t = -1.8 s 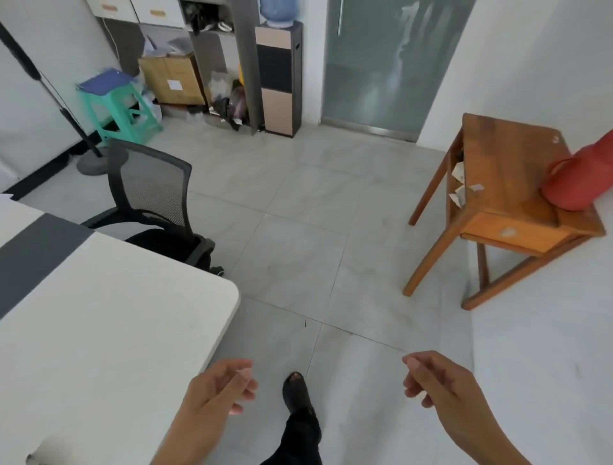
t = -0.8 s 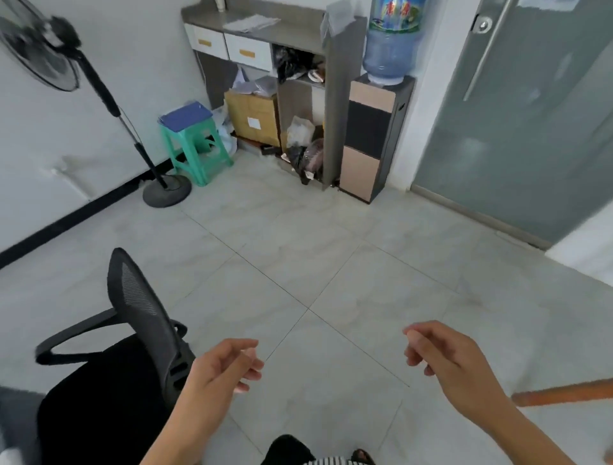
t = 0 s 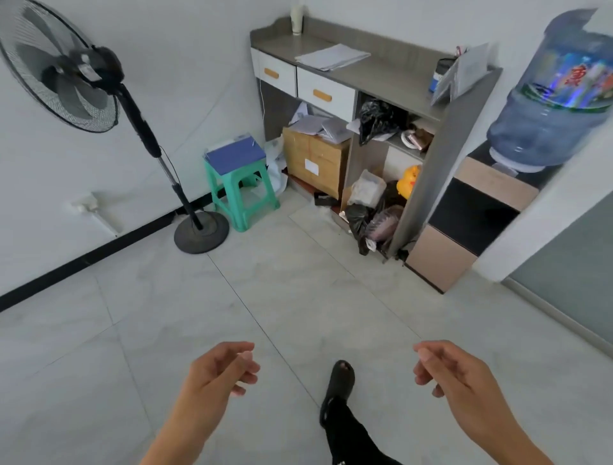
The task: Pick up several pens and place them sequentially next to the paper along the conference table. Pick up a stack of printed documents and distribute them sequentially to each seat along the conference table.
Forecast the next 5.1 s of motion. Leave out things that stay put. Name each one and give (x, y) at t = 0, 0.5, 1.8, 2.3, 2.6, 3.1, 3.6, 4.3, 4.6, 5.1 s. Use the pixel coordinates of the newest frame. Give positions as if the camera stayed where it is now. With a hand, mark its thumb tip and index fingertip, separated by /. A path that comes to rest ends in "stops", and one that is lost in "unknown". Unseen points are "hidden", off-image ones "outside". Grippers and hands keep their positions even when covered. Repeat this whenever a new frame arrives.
stack of printed documents: (332, 58) (332, 58) (332, 58) (332, 58) (329, 58) outside (340, 21) (316, 29) (305, 32) (264, 47)
English text handout: hidden hidden hidden hidden hidden hidden hidden (318, 23) (312, 24) (277, 48)
left hand: (246, 356)/(256, 353) (238, 185)/(245, 182) (295, 44)/(298, 43) (311, 54)/(316, 62) (310, 60)/(314, 65) outside (328, 16)/(333, 12) (304, 6)/(306, 17) (286, 10)/(295, 22) (254, 33)/(256, 35)
right hand: (420, 355)/(411, 359) (332, 148)/(330, 148) (336, 47)/(336, 46) (343, 48)/(356, 57) (337, 50)/(339, 54) (347, 3)/outside (340, 22)/(344, 18) (329, 25)/(329, 30) (324, 27)/(321, 31) (285, 41)/(282, 45)

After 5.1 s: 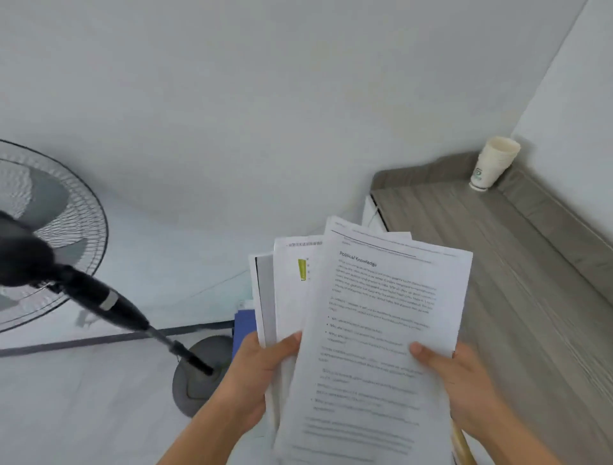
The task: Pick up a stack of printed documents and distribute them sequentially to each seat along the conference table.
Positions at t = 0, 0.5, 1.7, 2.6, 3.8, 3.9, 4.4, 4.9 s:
stack of printed documents: (335, 345) outside hidden hidden hidden hidden hidden hidden
English text handout: (378, 345) (62, 463) outside outside hidden hidden hidden hidden
left hand: (304, 334)/(316, 328) outside unknown
right hand: (410, 346)/(399, 332) (114, 424)/(104, 415) outside outside unknown

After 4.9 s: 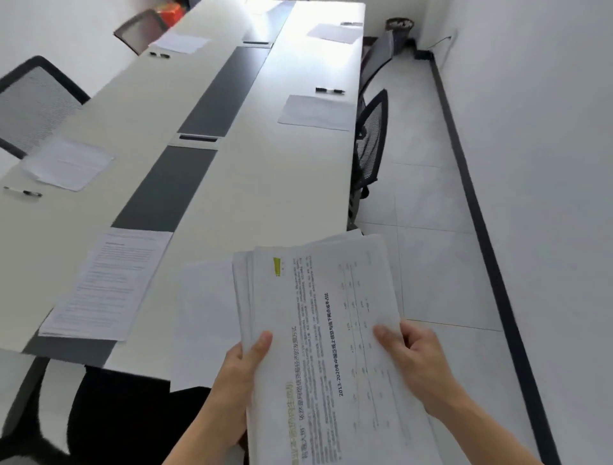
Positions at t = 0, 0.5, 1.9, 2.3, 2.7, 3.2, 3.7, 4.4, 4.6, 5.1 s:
stack of printed documents: (330, 355) (437, 274) (390, 86) (348, 84) (341, 98) (361, 120) (351, 98) (369, 54) (394, 42) (484, 18)
handout with yellow heading: hidden (457, 276) (425, 100) (374, 89) (328, 92) (307, 149) (299, 156) stops
left hand: (272, 335)/(284, 337) (399, 248)/(403, 262) (386, 80)/(389, 87) (342, 77)/(343, 81) (333, 94)/(330, 100) (363, 119)/(358, 128) (349, 99)/(343, 108) (354, 51)/(353, 53) (380, 35)/(378, 42) (469, 14)/(464, 27)
right hand: (377, 329)/(370, 338) (517, 266)/(503, 272) (445, 75)/(440, 82) (379, 62)/(377, 67) (328, 67)/(327, 69) (308, 126)/(308, 130) (306, 101)/(300, 105) (381, 45)/(381, 53) (412, 38)/(411, 44) (514, 8)/(503, 26)

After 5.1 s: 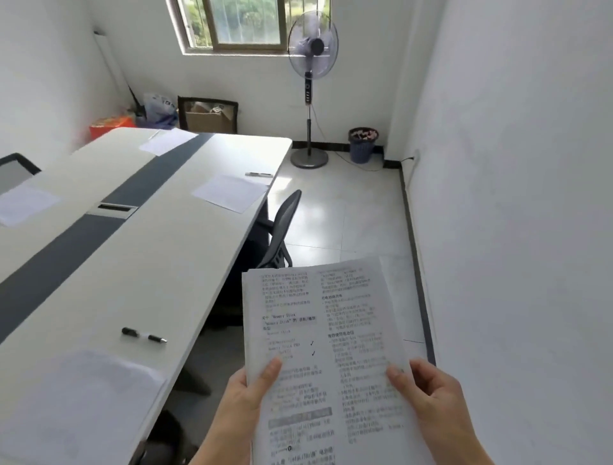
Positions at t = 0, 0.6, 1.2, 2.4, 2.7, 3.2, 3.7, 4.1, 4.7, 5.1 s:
stack of printed documents: (328, 364) (373, 220) (357, 151) (234, 144) (201, 158) (193, 175) (229, 208) (224, 203) (258, 139) (309, 118)
two-column Chinese text handout: hidden hidden hidden (237, 147) (223, 160) (213, 176) (197, 221) (200, 230) stops
left hand: (282, 365)/(294, 363) (344, 209)/(349, 219) (337, 144)/(341, 152) (214, 147)/(224, 150) (207, 154)/(212, 160) (206, 171)/(209, 174) (214, 209)/(214, 215) (209, 204)/(208, 209) (239, 127)/(239, 135) (297, 109)/(301, 116)
right hand: (388, 377)/(382, 378) (410, 225)/(407, 231) (380, 147)/(379, 152) (247, 133)/(245, 136) (230, 144)/(231, 145) (217, 157)/(222, 160) (203, 203)/(203, 206) (209, 211)/(207, 210) (266, 135)/(270, 146) (332, 110)/(332, 113)

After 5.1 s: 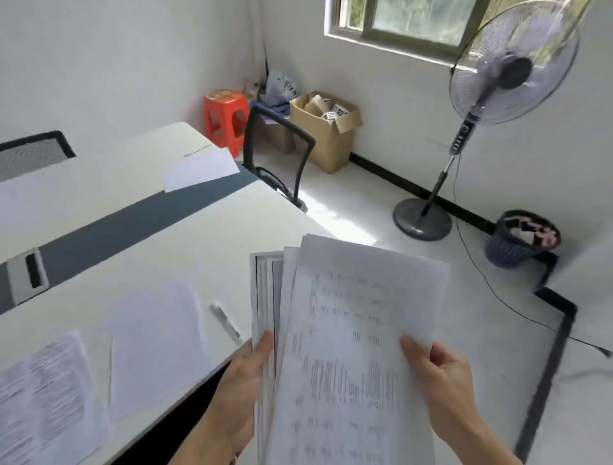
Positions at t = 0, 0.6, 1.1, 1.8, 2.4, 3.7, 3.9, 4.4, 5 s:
stack of printed documents: (306, 355) (390, 218) (405, 144) (359, 105) (294, 66) (297, 114) (305, 110) (301, 118) (266, 92)
handout with printed tables: (359, 355) (438, 266) (444, 194) (383, 140) (319, 100) (255, 148) (233, 176) (230, 200) (236, 204)
left hand: (273, 331)/(293, 331) (399, 223)/(403, 232) (413, 143)/(415, 155) (368, 106)/(368, 110) (304, 70)/(305, 71) (297, 112)/(291, 119) (303, 103)/(304, 119) (305, 115)/(301, 124) (263, 90)/(257, 96)
right hand: (403, 340)/(396, 352) (492, 250)/(482, 250) (481, 173)/(473, 179) (406, 118)/(401, 122) (335, 79)/(335, 86) (246, 128)/(244, 132) (226, 152)/(223, 156) (223, 173)/(220, 177) (253, 96)/(253, 105)

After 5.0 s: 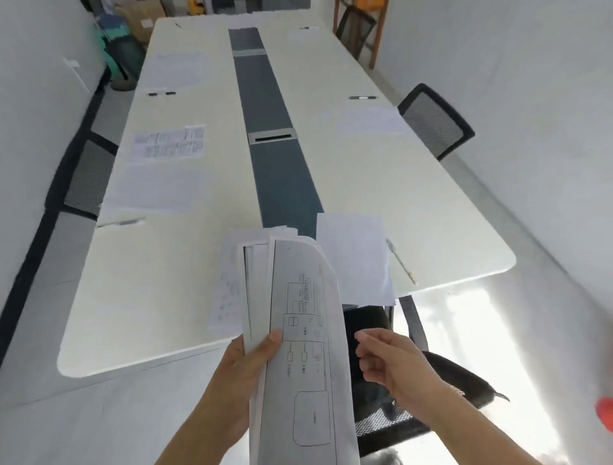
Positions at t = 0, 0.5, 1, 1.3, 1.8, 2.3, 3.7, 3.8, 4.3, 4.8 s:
stack of printed documents: (297, 353) (605, 420) outside outside outside outside (466, 114) (459, 123) (448, 135) (437, 102)
handout with diagram: hidden hidden outside outside outside outside (433, 74) (416, 78) (377, 156) (387, 129)
left hand: (279, 333)/(293, 324) outside outside outside outside outside (469, 113)/(464, 121) (465, 121)/(460, 132) (448, 138)/(442, 141) (431, 100)/(423, 106)
right hand: (355, 340)/(350, 341) outside/(577, 415) outside outside outside outside (431, 70)/(421, 70) (417, 74)/(404, 75) (374, 146)/(367, 148) (389, 114)/(381, 116)

